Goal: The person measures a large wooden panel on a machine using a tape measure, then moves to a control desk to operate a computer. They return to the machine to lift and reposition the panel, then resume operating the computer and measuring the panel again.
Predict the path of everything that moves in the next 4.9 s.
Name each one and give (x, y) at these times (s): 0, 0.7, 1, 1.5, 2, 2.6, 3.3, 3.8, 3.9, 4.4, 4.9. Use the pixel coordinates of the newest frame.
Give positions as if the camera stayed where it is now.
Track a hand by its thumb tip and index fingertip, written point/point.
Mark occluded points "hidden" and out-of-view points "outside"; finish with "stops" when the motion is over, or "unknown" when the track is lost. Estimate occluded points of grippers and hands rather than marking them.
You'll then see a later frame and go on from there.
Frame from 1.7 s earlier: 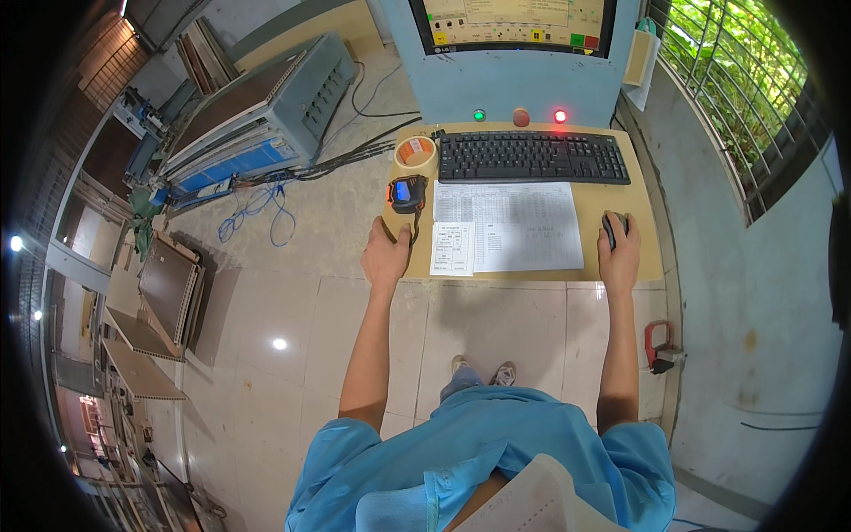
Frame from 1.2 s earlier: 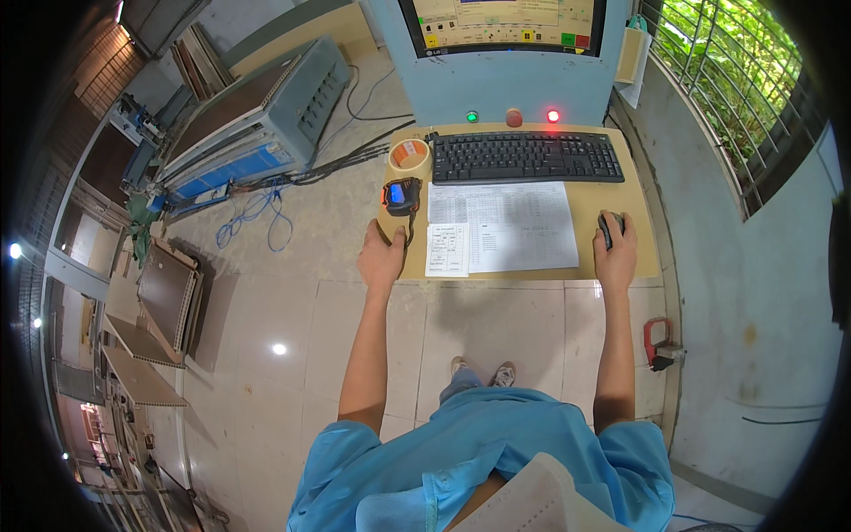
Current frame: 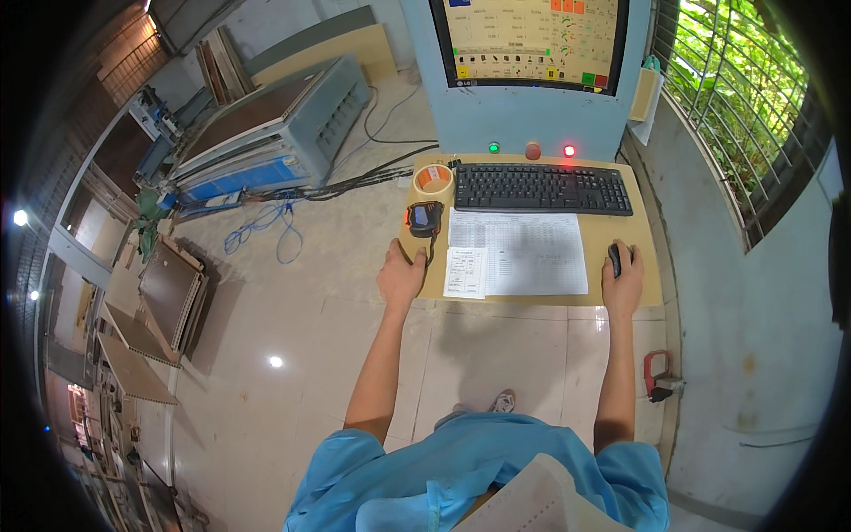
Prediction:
left hand: (421, 251)/(395, 240) (425, 250)/(401, 237) (425, 249)/(402, 239) (427, 248)/(399, 231) (471, 283)/(472, 261) (477, 275)/(474, 253) stops
right hand: (611, 261)/(620, 241) (619, 258)/(628, 242) (620, 258)/(630, 242) (620, 258)/(632, 241) (640, 243)/(649, 233) (630, 209)/(626, 196) (627, 201)/(620, 190) (619, 200)/(611, 191) (620, 200)/(611, 191) (618, 207)/(610, 196) (644, 215)/(635, 200)

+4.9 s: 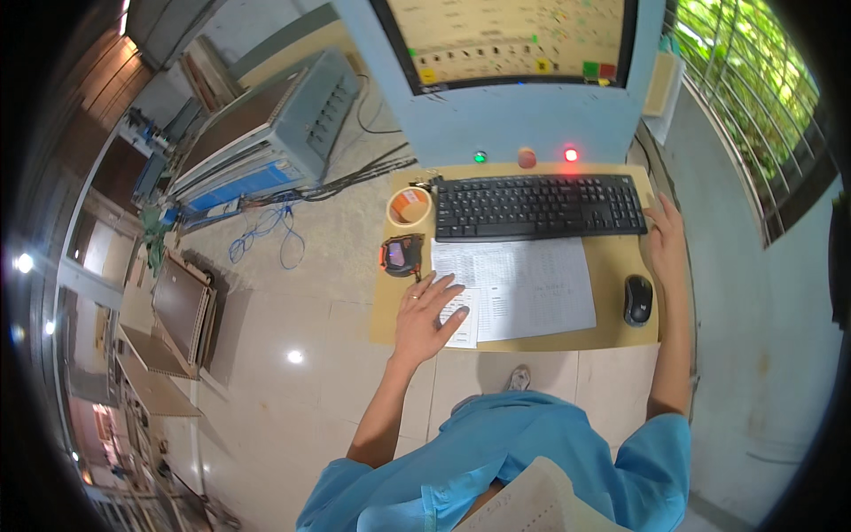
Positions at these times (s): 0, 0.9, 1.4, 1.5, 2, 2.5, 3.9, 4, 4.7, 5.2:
left hand: (464, 313)/(460, 291) (462, 305)/(454, 277) (459, 298)/(455, 273) (459, 297)/(455, 272) (458, 295)/(455, 272) (457, 295)/(453, 271) (452, 310)/(448, 285) (453, 313)/(450, 288) (459, 303)/(454, 277) (456, 306)/(452, 280)
right hand: (658, 230)/(649, 211) (626, 285)/(640, 263) (628, 285)/(642, 265) (628, 284)/(641, 265) (630, 285)/(644, 265) (631, 286)/(644, 267) (645, 231)/(636, 216) (650, 229)/(645, 212) (625, 286)/(649, 264) (643, 245)/(649, 222)

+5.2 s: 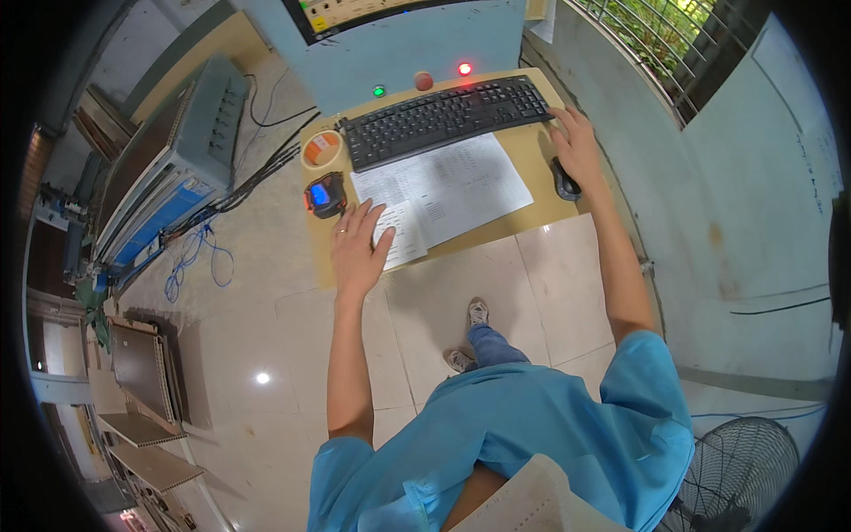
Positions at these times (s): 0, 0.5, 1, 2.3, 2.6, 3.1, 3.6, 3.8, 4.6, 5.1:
right hand: (556, 130)/(555, 110) (532, 107)/(520, 97) (554, 122)/(541, 109) (554, 172)/(561, 152) stops

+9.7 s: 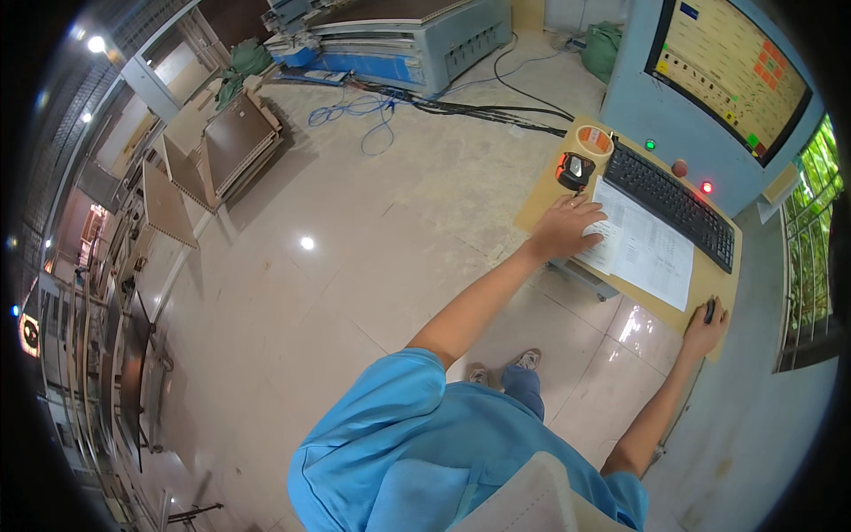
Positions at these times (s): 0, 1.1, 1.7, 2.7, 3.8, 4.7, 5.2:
black and orange digital tape measure: (574, 170) (574, 170) (574, 170) (574, 170) (574, 171) (426, 224) (414, 336)
left hand: (598, 237)/(602, 216) (600, 239)/(603, 218) (600, 239)/(604, 218) (600, 239)/(604, 217) (581, 192)/(568, 153) (414, 210)/(433, 211) (420, 318)/(421, 328)

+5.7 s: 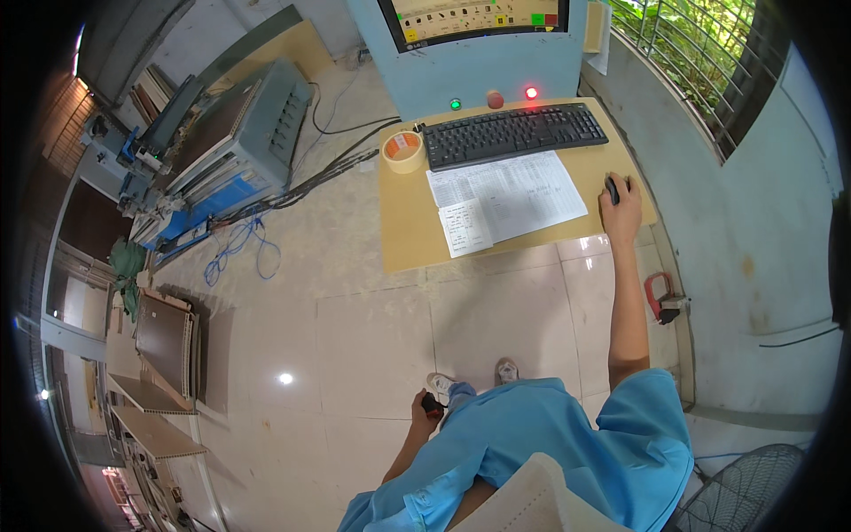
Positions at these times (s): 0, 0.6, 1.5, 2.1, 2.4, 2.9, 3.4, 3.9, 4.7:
black and orange digital tape measure: (431, 403) (441, 416) (431, 418) (437, 422) (436, 420) (438, 421) (434, 423) (436, 423) (443, 425)
left hand: (422, 388)/(428, 397) (431, 399)/(438, 406) (417, 405)/(427, 412) (420, 407)/(431, 414) (420, 407)/(432, 412) (420, 406)/(437, 411) (415, 409)/(430, 416) (419, 410)/(432, 415) (425, 412)/(439, 415)

